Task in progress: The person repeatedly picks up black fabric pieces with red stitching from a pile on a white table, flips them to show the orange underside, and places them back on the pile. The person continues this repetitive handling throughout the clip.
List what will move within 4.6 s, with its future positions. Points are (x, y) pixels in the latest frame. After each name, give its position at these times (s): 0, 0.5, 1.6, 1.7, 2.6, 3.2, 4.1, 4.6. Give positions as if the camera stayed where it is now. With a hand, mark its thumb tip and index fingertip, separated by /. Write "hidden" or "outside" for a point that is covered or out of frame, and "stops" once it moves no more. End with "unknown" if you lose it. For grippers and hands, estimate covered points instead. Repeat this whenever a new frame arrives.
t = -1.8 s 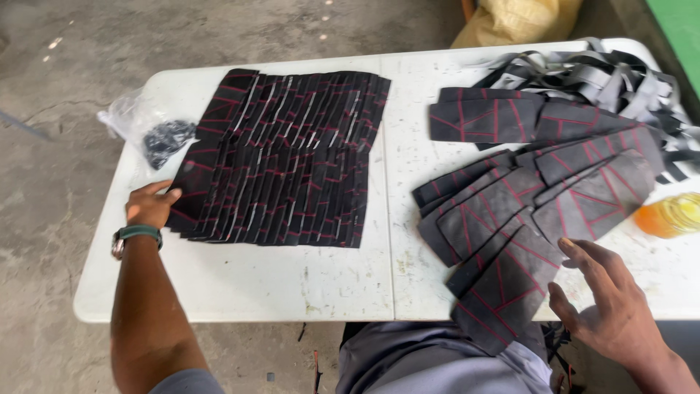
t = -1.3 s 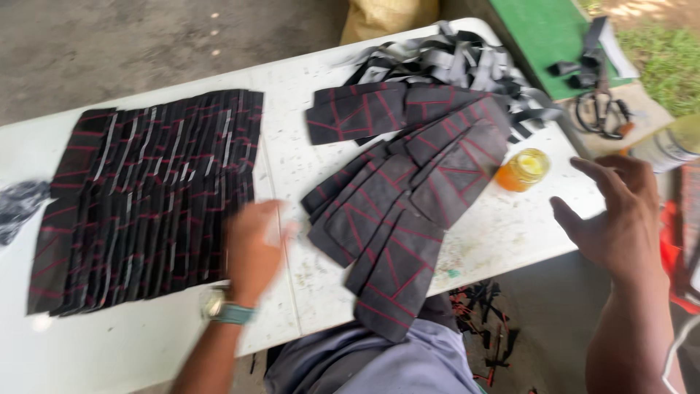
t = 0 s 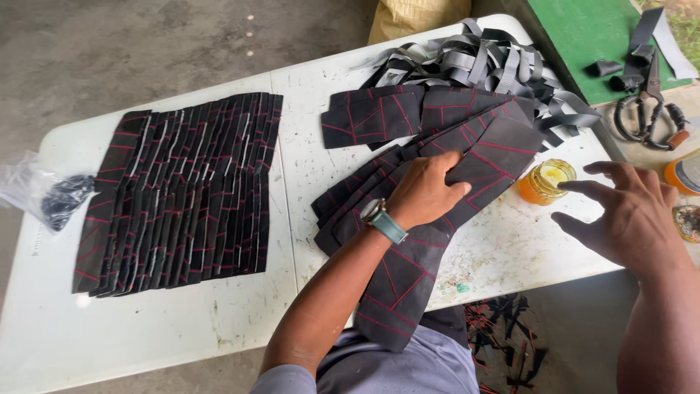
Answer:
black fabric piece with red stitching: (440, 216) (427, 232) (432, 239) (431, 239) (409, 230) (418, 244) (414, 236) (414, 213)
left hand: (470, 183)/(460, 163) (425, 186)/(420, 135) (420, 200)/(413, 153) (419, 195)/(410, 148) (386, 163)/(363, 126) (403, 177)/(386, 137) (392, 160)/(380, 130) (404, 262)/(401, 232)
right hand: (561, 222)/(566, 189) (589, 257)/(548, 165) (496, 259)/(488, 178) (485, 264)/(481, 186) (451, 276)/(439, 228) (460, 253)/(450, 205) (445, 285)/(468, 226) (445, 245)/(475, 194)

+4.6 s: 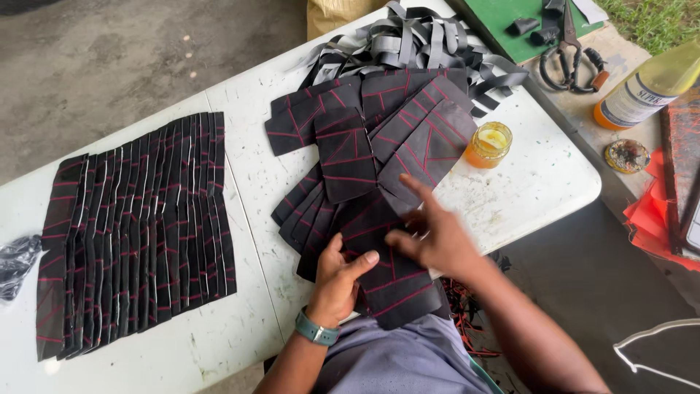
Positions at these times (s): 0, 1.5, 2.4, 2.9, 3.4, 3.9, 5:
black fabric piece with red stitching: (359, 202) (348, 207) (347, 201) (343, 185) (341, 204) (350, 203) (339, 183)
left hand: (367, 252)/(359, 223) (363, 257)/(348, 222) (363, 251)/(345, 216) (359, 231)/(339, 195) (346, 262)/(344, 229) (367, 276)/(362, 237) (368, 233)/(340, 196)
right hand: (402, 226)/(418, 170) (407, 234)/(374, 192) (404, 258)/(381, 207) (435, 289)/(406, 243) (482, 170)/(483, 142) (478, 168)/(483, 145) (463, 290)/(422, 247)

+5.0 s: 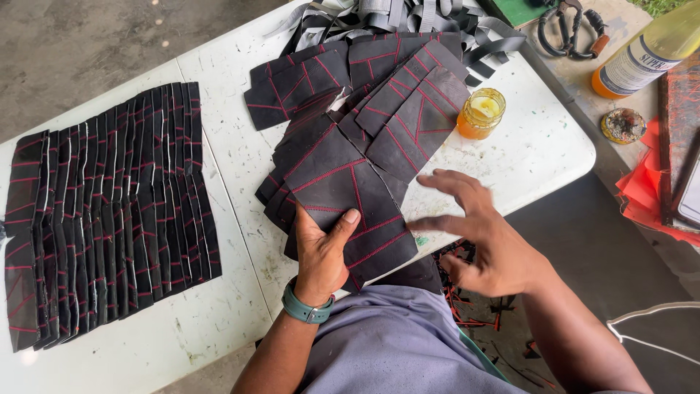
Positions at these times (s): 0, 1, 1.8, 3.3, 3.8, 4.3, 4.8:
black fabric piece with red stitching: (325, 159) (318, 160) (27, 95) (186, 183) (183, 178) stops
black fabric piece with red stitching: (385, 170) (385, 170) (385, 170) (385, 170) (381, 164) (380, 159) (382, 187)
left hand: (356, 212)/(326, 173) (339, 209)/(305, 164) (23, 88)/outside (197, 241)/(154, 212) (406, 137)/(389, 101) (404, 114)/(392, 86) (366, 146)/(354, 89)
right hand: (454, 270)/(413, 227) (464, 285)/(443, 252) (450, 256)/(447, 203) (470, 215)/(474, 171) (478, 139)/(480, 111) (492, 147)/(491, 113) (511, 158)/(461, 80)

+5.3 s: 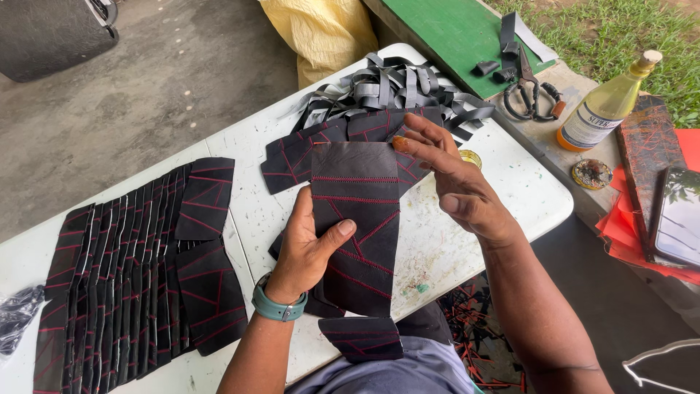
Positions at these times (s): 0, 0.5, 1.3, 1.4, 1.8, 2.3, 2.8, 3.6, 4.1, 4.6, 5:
black fabric piece with red stitching: (355, 254) (353, 251) (355, 253) (353, 252) (361, 246) (347, 242) (338, 238) (345, 226) (359, 220) (355, 225) (355, 227)
left hand: (352, 223)/(342, 180) (348, 216)/(335, 178) (351, 220)/(339, 183) (349, 218)/(337, 183) (349, 227)/(334, 185) (351, 240)/(335, 200) (344, 230)/(325, 195) (351, 220)/(330, 181) (353, 249)/(361, 235) (365, 271)/(358, 245) (364, 273)/(351, 245)
right hand: (449, 207)/(401, 148) (425, 249)/(396, 192) (414, 222)/(396, 168) (416, 236)/(398, 188) (393, 274)/(416, 204) (408, 247)/(387, 192) (396, 271)/(379, 226) (407, 262)/(393, 219) (390, 251)/(408, 199) (472, 187)/(471, 171) (463, 191)/(463, 169)

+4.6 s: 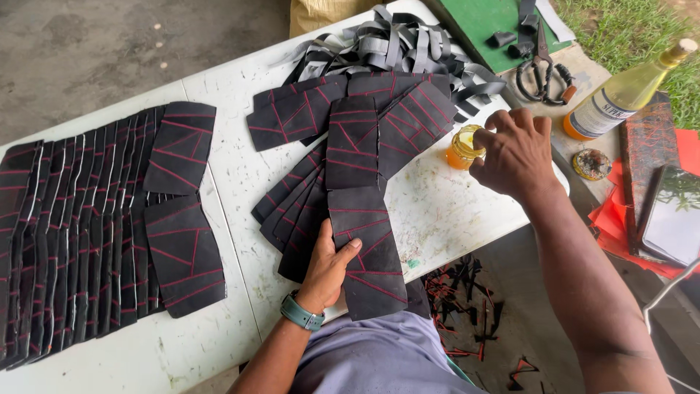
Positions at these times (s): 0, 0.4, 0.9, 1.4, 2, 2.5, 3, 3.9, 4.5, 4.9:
black fabric piece with red stitching: (355, 193) (355, 195) (353, 198) (350, 194) (349, 171) (350, 187) (340, 200) (350, 189) (352, 182) (348, 179)
left hand: (360, 241)/(354, 214) (358, 243)/(347, 213) (360, 246)/(347, 216) (358, 240)/(344, 210) (361, 205)/(339, 171) (360, 229)/(345, 186) (342, 257)/(334, 228) (356, 235)/(339, 204) (358, 224)/(339, 191) (353, 215)/(332, 179)
right hand: (478, 164)/(479, 147) (470, 168)/(473, 144) (413, 236)/(381, 185) (403, 256)/(382, 199) (433, 284)/(404, 221) (475, 213)/(476, 176) (456, 168)/(463, 146) (461, 260)/(425, 221) (444, 289)/(410, 256) (446, 313)/(406, 276)

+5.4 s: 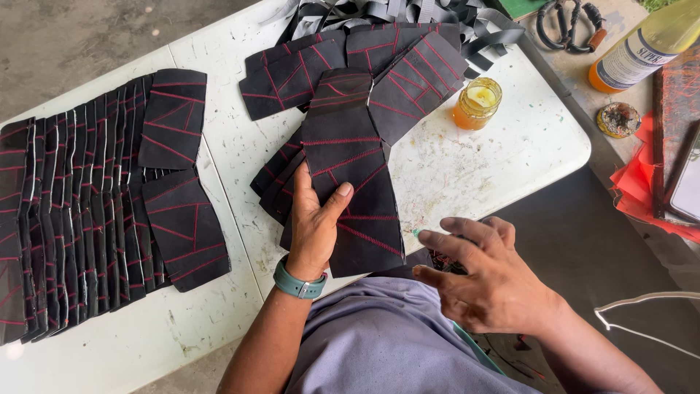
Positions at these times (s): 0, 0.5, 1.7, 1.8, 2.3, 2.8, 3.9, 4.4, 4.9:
black fabric piece with red stitching: (343, 144) (345, 166) (35, 220) outside (61, 89) (160, 139) (168, 171) (158, 183) (158, 183)
left hand: (347, 186)/(327, 149) (343, 220)/(330, 184) outside outside (30, 90)/outside (149, 178)/(133, 151) (172, 221)/(131, 198) (168, 231)/(111, 211) (408, 107)/(384, 65)
right hand: (446, 290)/(418, 268) (412, 226)/(380, 180) (459, 229)/(462, 174) (460, 224)/(463, 165) (457, 217)/(460, 155) (462, 216)/(463, 157) (449, 221)/(447, 165) (466, 196)/(475, 146) (472, 133)/(477, 107)

